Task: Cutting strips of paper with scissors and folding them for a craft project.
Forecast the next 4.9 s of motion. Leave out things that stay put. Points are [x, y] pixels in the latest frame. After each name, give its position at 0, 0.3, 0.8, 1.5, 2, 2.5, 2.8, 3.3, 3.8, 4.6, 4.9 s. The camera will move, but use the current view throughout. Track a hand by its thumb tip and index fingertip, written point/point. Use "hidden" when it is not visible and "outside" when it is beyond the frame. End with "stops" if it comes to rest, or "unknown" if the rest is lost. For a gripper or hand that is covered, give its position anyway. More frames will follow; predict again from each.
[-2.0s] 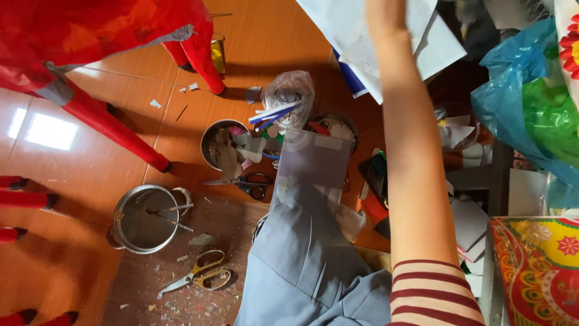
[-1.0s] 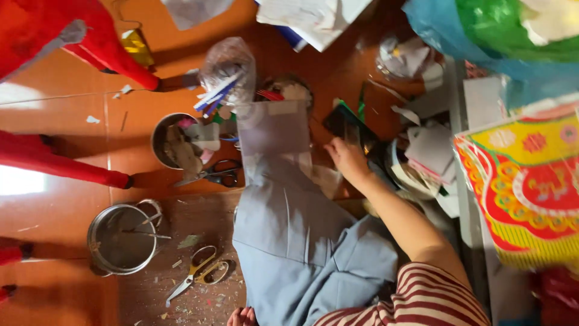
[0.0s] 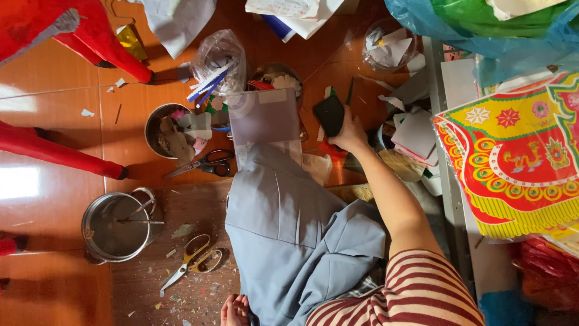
black smartphone: [329, 115] [334, 113] [341, 116] [342, 116] [341, 116] [336, 127] [344, 88] [337, 64] [338, 71] stops
right hand: [328, 140]/[344, 105] [325, 136]/[351, 102] [362, 108]/[365, 99] [365, 111]/[364, 100] [340, 120]/[358, 98] [333, 151]/[345, 116] [346, 97]/[352, 86] [339, 69]/[354, 66] [345, 137]/[353, 130] [353, 125]/[361, 137] [322, 160]/[326, 150]

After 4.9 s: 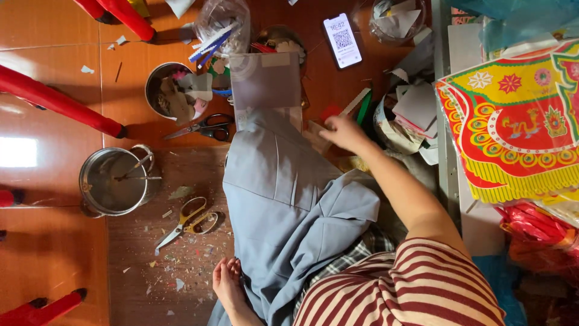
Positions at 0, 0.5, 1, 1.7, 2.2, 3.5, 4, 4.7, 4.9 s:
translucent grey plastic sleeve: [266, 86] [266, 86] [266, 86] [266, 86] [261, 86] [341, 49] stops
right hand: [320, 133]/[325, 123] [330, 131]/[333, 143] [344, 112]/[343, 113] [336, 151]/[331, 154] [296, 121]/[302, 126] [309, 98]/[313, 100] [280, 114]/[275, 106] [234, 255]/[232, 253] [239, 257]/[244, 258]

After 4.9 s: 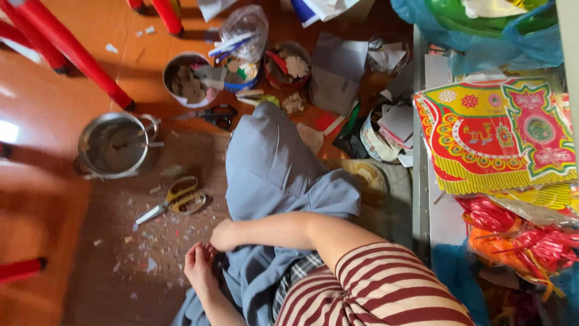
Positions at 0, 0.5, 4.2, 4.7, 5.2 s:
left hand: [197, 246]/[200, 243] [204, 237]/[206, 234] outside outside outside
right hand: [220, 245]/[223, 249] [219, 252]/[221, 254] [214, 257]/[205, 254] unknown

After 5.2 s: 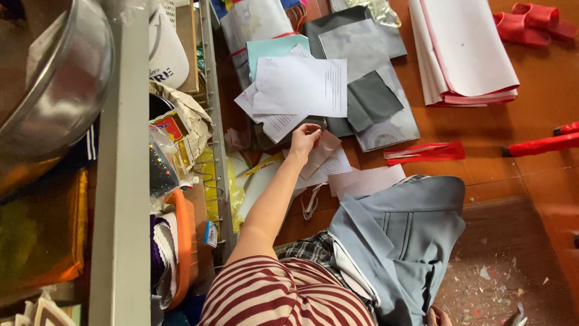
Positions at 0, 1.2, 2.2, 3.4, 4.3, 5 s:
left hand: [320, 129]/[320, 129] [279, 161]/[282, 160] [272, 166]/[272, 163] [270, 166]/[270, 162] [270, 159]/[275, 156] [258, 165]/[253, 160]

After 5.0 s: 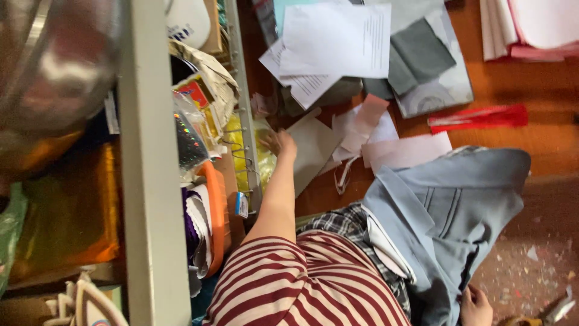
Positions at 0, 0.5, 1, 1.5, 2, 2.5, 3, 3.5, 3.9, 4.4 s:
folded white paper with zigzag edge: [310, 149] [310, 149] [314, 150] outside outside outside outside outside outside outside
left hand: [279, 134]/[274, 129] [278, 126]/[273, 113] [296, 122]/[292, 113] [374, 108]/[354, 93] outside [554, 259]/[561, 252] [554, 246]/[563, 237] [552, 240]/[564, 231] [559, 241]/[560, 234] outside

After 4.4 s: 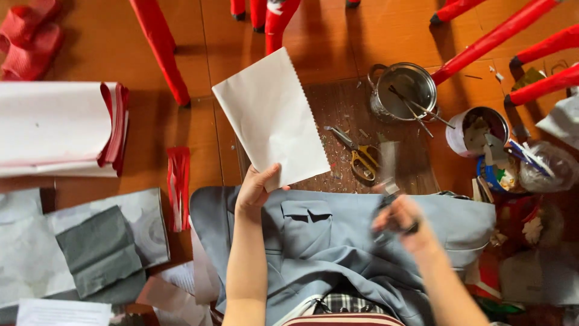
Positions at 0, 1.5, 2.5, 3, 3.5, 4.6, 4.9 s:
black-handled pinking shears: [391, 199] [329, 204] [326, 195] [331, 187] [330, 171] [330, 149] [352, 137]
folded white paper with zigzag edge: [271, 120] [273, 123] [283, 133] [291, 141] [293, 145] [294, 144] [260, 131]
narrow white paper offcut: hidden hidden hidden hidden hidden [330, 114] [328, 134]
left hand: [279, 162]/[277, 156] [280, 169]/[281, 166] [283, 177]/[284, 175] [290, 185]/[289, 181] [288, 185]/[289, 181] [291, 180]/[291, 179] [269, 167]/[268, 162]
right hand: [399, 192]/[382, 212] [316, 226]/[324, 195] [316, 213]/[318, 191] [314, 205]/[319, 183] [314, 187]/[321, 172] [313, 154]/[320, 141] [338, 152]/[345, 134]

